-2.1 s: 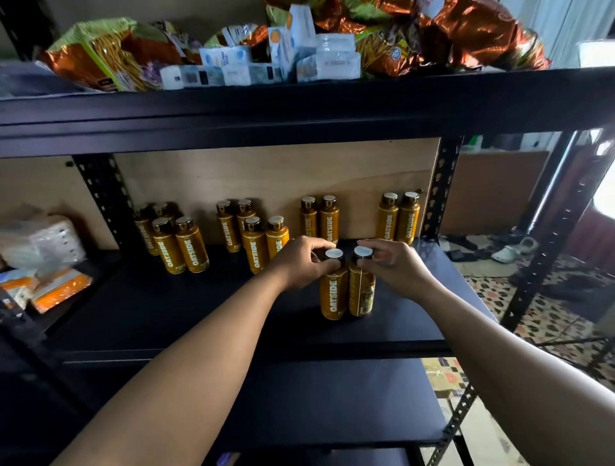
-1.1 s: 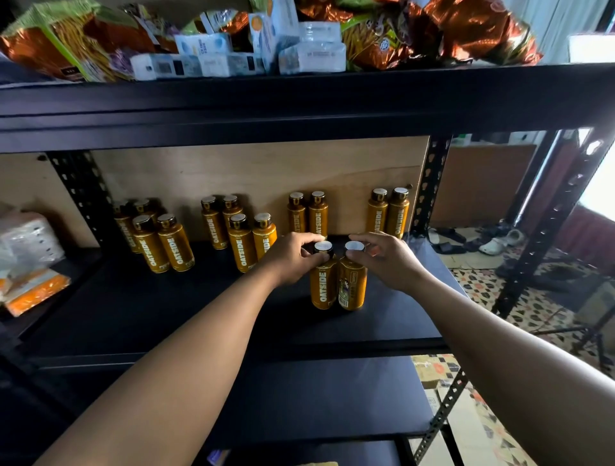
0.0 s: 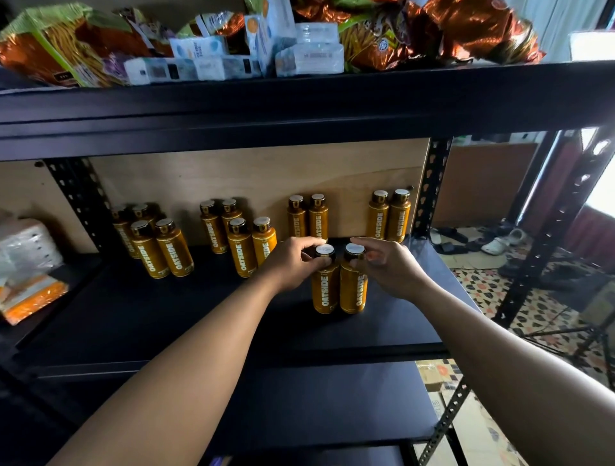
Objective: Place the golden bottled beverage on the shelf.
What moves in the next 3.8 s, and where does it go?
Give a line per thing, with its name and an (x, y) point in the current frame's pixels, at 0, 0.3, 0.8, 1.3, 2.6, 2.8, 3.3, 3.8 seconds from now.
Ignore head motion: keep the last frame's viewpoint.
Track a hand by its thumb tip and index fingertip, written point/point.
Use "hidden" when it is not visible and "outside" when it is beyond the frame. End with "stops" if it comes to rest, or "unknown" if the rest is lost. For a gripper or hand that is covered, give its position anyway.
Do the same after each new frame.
golden Oatside bottle: (325, 281) (330, 273) (337, 257) (340, 246) (327, 245) stops
golden Oatside bottle: (354, 280) (357, 272) (362, 255) (363, 244) (350, 244) stops
left hand: (329, 255)/(324, 236) (334, 249)/(329, 230) (341, 234)/(336, 219) (344, 226)/(338, 212) (328, 228)/(325, 211) stops
right hand: (353, 262)/(353, 236) (357, 256)/(357, 231) (361, 240)/(360, 220) (362, 230)/(362, 214) (349, 228)/(349, 211) stops

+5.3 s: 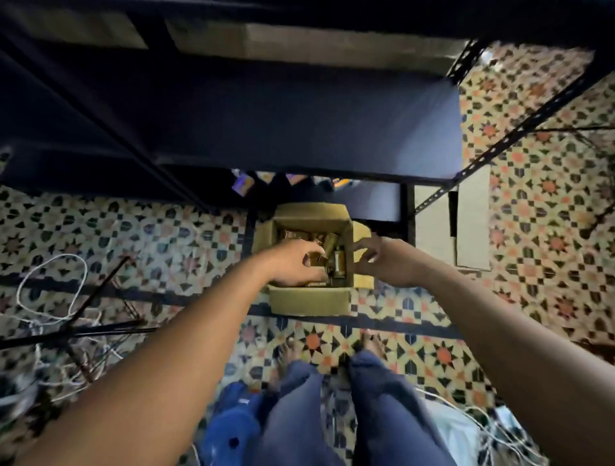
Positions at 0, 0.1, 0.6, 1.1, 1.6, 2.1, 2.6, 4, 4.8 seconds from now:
golden Oatside bottle: hidden (311, 272) (311, 272) (310, 267) (302, 265) (301, 262) (306, 199) outside outside
golden Oatside bottle: hidden hidden (317, 267) (317, 267) (314, 267) (311, 260) (329, 200) outside outside
left hand: (330, 275)/(325, 251) (324, 281)/(318, 261) (308, 279)/(306, 268) (315, 279)/(317, 269) (310, 271)/(310, 259) (305, 267)/(303, 252) (317, 215)/(316, 190) outside outside
right hand: (347, 267)/(346, 254) (346, 270)/(344, 258) (329, 272)/(328, 264) (328, 267)/(327, 261) (323, 272)/(321, 265) (315, 265)/(315, 253) (336, 211)/(342, 187) outside outside

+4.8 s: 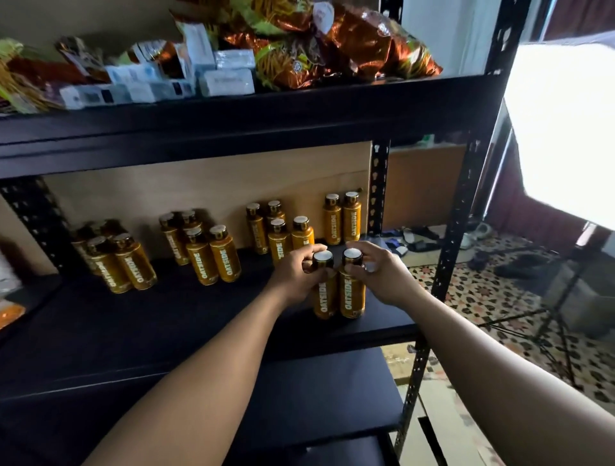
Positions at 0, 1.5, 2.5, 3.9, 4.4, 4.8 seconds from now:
golden Oatside bottle: (324, 286) (347, 245) (352, 239) stops
golden Oatside bottle: (352, 284) (370, 242) (373, 235) stops
left hand: (334, 268)/(326, 244) (356, 230)/(349, 214) (361, 224)/(353, 209) (360, 224)/(351, 209) (359, 223)/(350, 208) (355, 227)/(347, 207)
right hand: (348, 266)/(347, 243) (367, 229)/(370, 210) (371, 223)/(376, 209) (371, 222)/(379, 205) stops

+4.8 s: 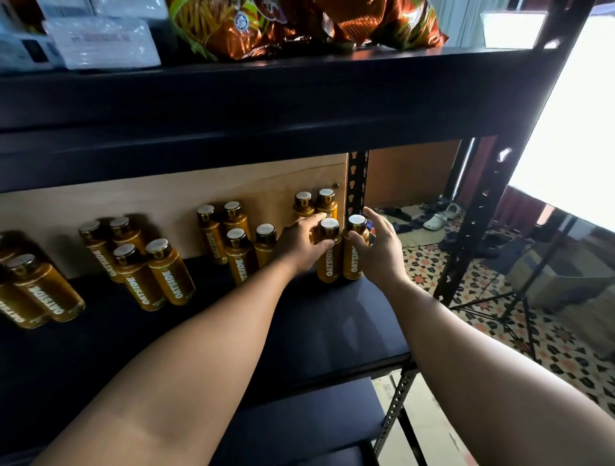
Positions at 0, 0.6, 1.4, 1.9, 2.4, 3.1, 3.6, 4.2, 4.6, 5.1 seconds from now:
left hand: (332, 237)/(322, 211) (301, 352)/(300, 324) outside outside outside outside outside outside outside outside
right hand: (350, 232)/(365, 207) (320, 350)/(320, 339) outside outside outside outside outside outside outside outside

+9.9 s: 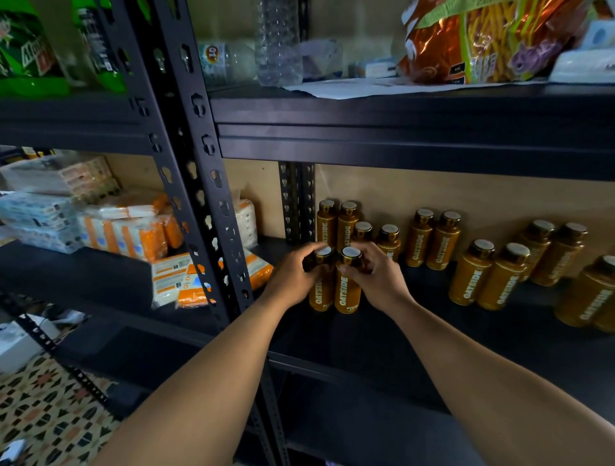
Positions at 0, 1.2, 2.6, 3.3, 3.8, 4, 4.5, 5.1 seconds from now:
golden Oatside bottle: (349, 282) (360, 282) (360, 284) (360, 286) (360, 285) (361, 285) (361, 285) hidden
left hand: (327, 263)/(327, 239) (340, 263)/(340, 237) (341, 262)/(340, 241) (342, 264)/(342, 244) (339, 268)/(336, 239) (341, 271)/(328, 232) (410, 384)/(393, 362) outside
right hand: (341, 265)/(352, 242) (354, 262)/(358, 241) (357, 264)/(362, 244) (358, 265)/(363, 244) (358, 270)/(365, 245) (364, 275)/(376, 243) (436, 396)/(424, 365) outside

